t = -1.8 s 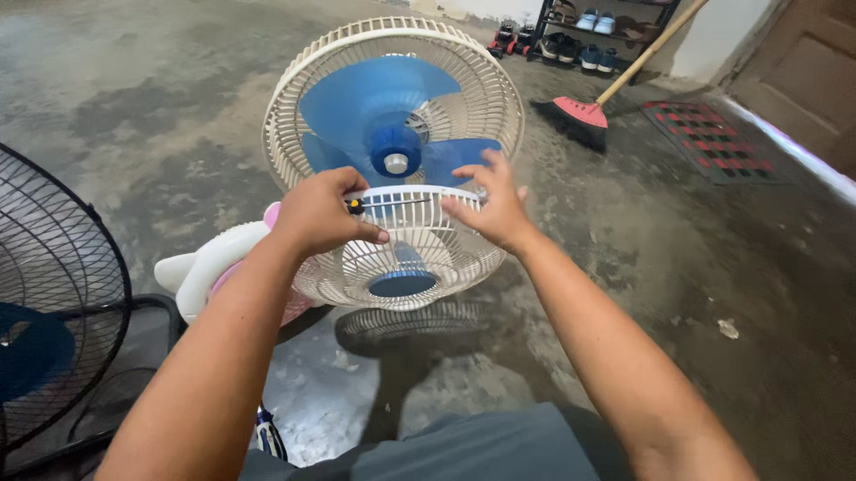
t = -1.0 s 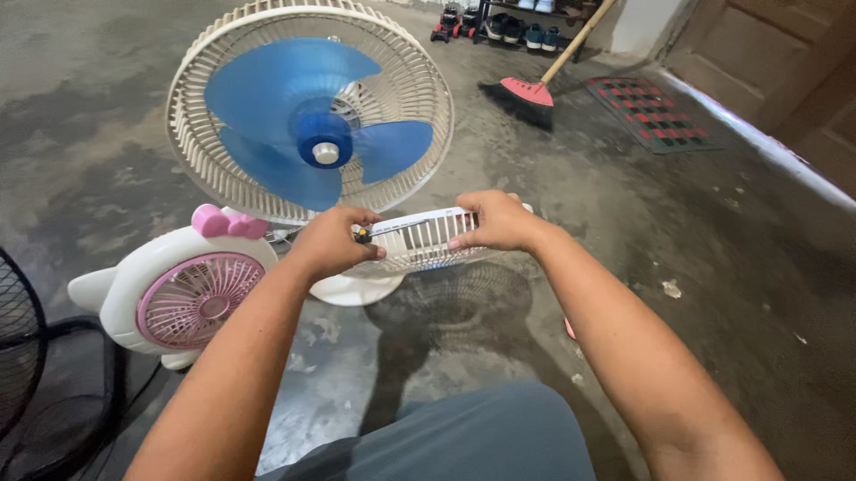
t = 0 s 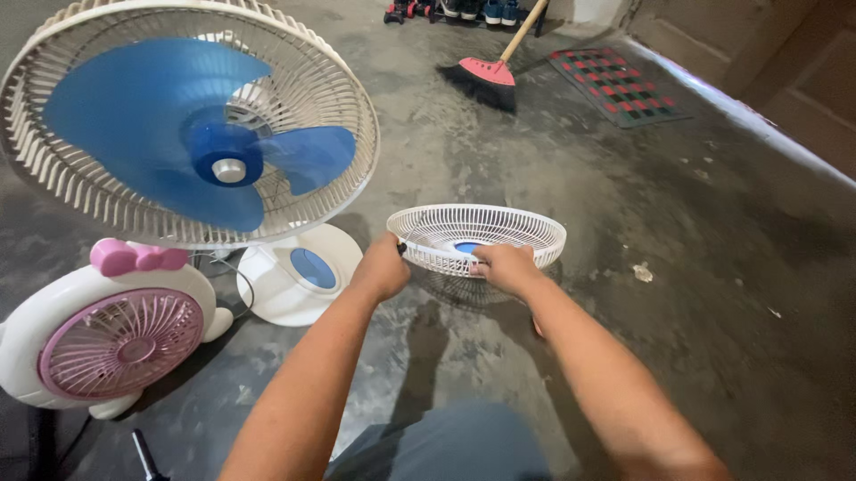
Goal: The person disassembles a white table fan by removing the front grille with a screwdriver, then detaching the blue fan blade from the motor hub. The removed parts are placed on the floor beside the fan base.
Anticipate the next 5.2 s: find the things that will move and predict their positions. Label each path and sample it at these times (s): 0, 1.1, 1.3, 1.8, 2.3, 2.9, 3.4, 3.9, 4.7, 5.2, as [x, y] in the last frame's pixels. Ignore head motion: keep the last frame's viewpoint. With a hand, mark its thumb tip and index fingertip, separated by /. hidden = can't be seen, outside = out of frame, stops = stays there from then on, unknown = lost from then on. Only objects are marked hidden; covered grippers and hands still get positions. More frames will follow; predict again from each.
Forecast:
white front fan grille: [475, 240] [469, 253] [446, 266] stops
yellow and black screwdriver: [404, 249] [352, 246] [293, 255] [118, 356] [81, 404] [204, 370] [164, 403] stops
left hand: [398, 261]/[399, 244] [375, 263]/[367, 236] [335, 258]/[326, 243] [246, 315]/[238, 298] [182, 379]/[177, 368] [243, 380]/[243, 383] [235, 349]/[211, 318] [146, 241]/[42, 206] [76, 196]/[20, 168] [41, 195]/[62, 189]
right hand: [472, 271]/[477, 264] [422, 275]/[424, 249] [383, 264]/[384, 236] [289, 279]/[286, 277] [244, 338]/[230, 310] [277, 357]/[279, 314] [288, 340]/[293, 298] [305, 205]/[325, 166] [357, 125]/[395, 89] [394, 111]/[386, 96]

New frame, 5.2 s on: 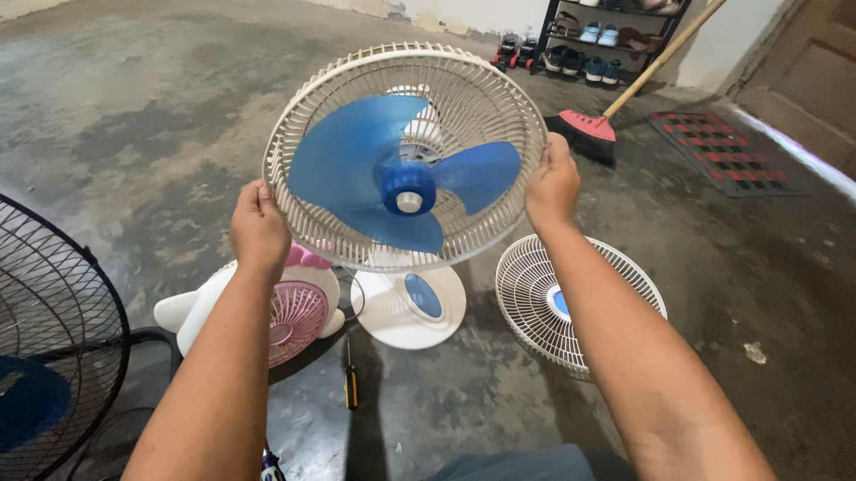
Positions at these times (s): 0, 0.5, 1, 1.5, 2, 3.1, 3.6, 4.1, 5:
white table fan with blue blades: [408, 179] [411, 171] [412, 162] [414, 157] stops
white blade lock cap: [408, 202] [408, 202] [408, 202] [408, 202] [425, 167] [431, 167] [422, 168] stops
left hand: [265, 186]/[274, 183] [258, 179]/[261, 194] [265, 166]/[273, 183] [277, 158]/[271, 169] [285, 161]/[277, 174] [338, 109]/[320, 109] [311, 123]/[305, 147] stops
right hand: [548, 151]/[544, 137] [559, 129]/[553, 102] [554, 114]/[553, 82] [473, 152]/[492, 132] [412, 174]/[436, 162] [420, 165]/[442, 157] [406, 175]/[432, 161] [418, 186]/[412, 164] [424, 185]/[417, 159]

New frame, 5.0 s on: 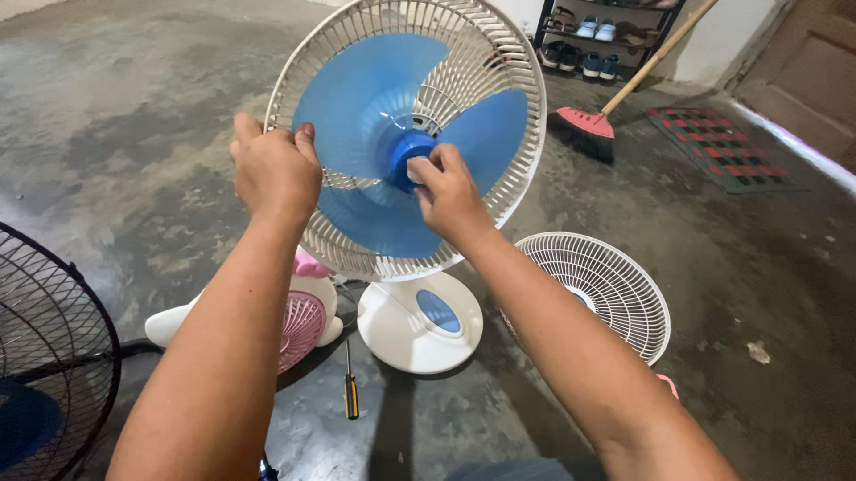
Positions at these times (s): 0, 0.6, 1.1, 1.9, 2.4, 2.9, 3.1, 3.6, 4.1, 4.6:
right hand: [421, 188]/[414, 162] [414, 177]/[418, 163] [409, 165]/[433, 159] [407, 177]/[423, 163] [406, 170]/[434, 153] [405, 172]/[428, 161] [413, 181]/[415, 164] [405, 171]/[431, 157] [418, 185]/[404, 172] [409, 173]/[429, 161]

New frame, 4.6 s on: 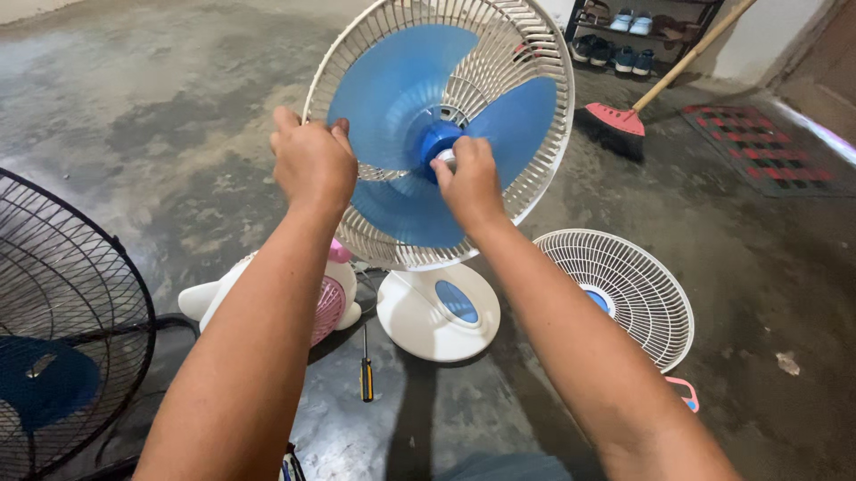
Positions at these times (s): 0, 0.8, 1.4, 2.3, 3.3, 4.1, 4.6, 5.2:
left hand: [342, 124]/[334, 143] [343, 125]/[335, 146] [344, 128]/[336, 147] [344, 130]/[337, 152] [368, 140]/[342, 152] stops
right hand: [434, 163]/[454, 151] [434, 156]/[463, 154] [436, 174]/[457, 146] [438, 170]/[451, 156] [454, 177]/[443, 164] [436, 182]/[457, 154] [447, 181]/[441, 162] [456, 184]/[443, 165]

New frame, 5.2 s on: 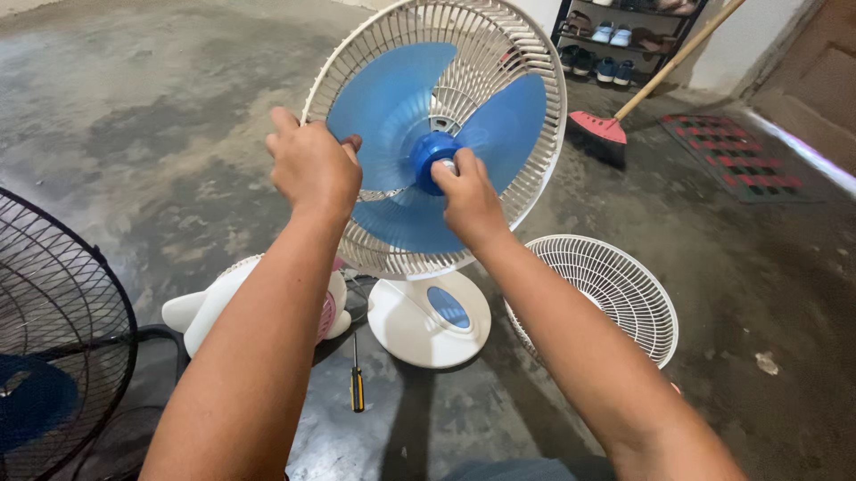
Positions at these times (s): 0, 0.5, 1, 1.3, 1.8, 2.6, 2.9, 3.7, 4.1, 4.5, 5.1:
right hand: [447, 189]/[434, 171] [438, 183]/[436, 170] [432, 182]/[441, 167] [445, 193]/[435, 175] [433, 174]/[451, 174] [431, 165]/[450, 172] [438, 175]/[453, 155] [445, 185]/[431, 169] [437, 160]/[464, 165] [444, 165]/[458, 174] [437, 190]/[453, 171]

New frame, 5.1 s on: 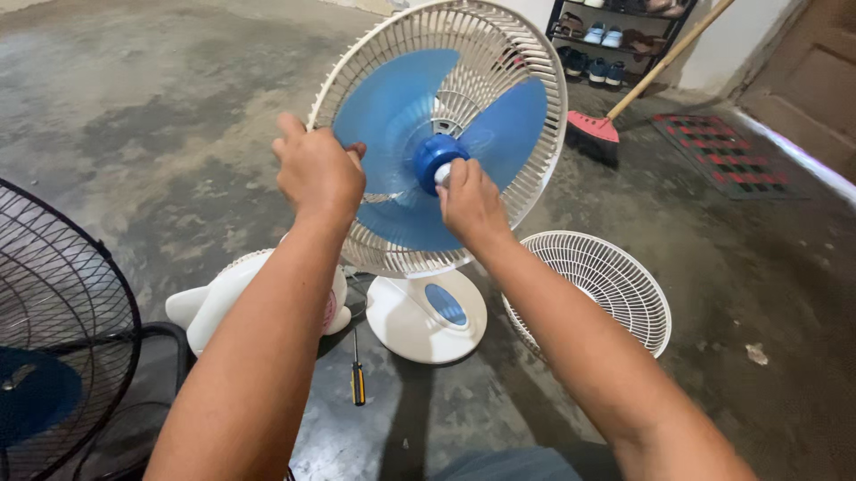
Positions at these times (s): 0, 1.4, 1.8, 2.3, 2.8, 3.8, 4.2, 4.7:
right hand: [437, 188]/[453, 169] [433, 187]/[460, 178] [452, 161]/[457, 196] [454, 164]/[444, 200] [444, 170]/[436, 198] [435, 176]/[455, 190] [459, 169]/[444, 204] [430, 184]/[456, 178]

